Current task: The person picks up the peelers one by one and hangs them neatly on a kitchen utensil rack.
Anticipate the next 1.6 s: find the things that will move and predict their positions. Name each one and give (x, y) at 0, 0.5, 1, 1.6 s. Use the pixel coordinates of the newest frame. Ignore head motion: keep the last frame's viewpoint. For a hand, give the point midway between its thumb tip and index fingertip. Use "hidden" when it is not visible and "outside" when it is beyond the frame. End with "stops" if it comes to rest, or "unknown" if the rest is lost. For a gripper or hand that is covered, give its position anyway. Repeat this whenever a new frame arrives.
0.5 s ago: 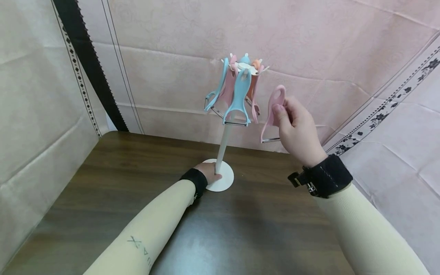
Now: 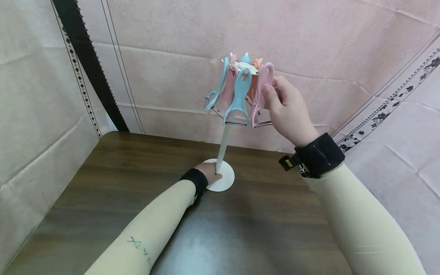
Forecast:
pink peeler: (262, 94) (259, 96) (256, 102) hidden
right hand: (261, 88) (257, 91) (255, 97) unknown

